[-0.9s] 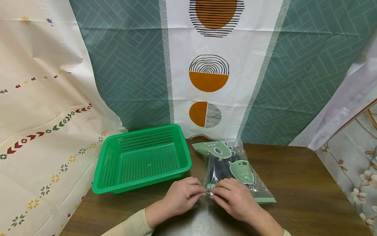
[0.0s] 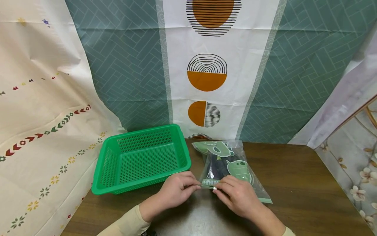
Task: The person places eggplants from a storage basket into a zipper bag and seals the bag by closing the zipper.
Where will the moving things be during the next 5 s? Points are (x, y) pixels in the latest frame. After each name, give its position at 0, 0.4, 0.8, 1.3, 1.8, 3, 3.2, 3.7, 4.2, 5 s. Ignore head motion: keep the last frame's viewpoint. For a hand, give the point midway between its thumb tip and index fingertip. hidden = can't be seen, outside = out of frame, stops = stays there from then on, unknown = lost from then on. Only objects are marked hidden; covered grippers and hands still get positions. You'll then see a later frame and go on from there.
clear zipper bag with green cartoon prints, containing eggplants: (227, 168) (225, 167) (223, 165) (219, 164) (218, 163) stops
left hand: (200, 189) (197, 185) (194, 183) (190, 182) (187, 178) (184, 175) stops
right hand: (212, 190) (214, 188) (216, 187) (219, 184) (224, 181) (237, 176) (239, 176) (243, 175) (246, 175) (250, 174)

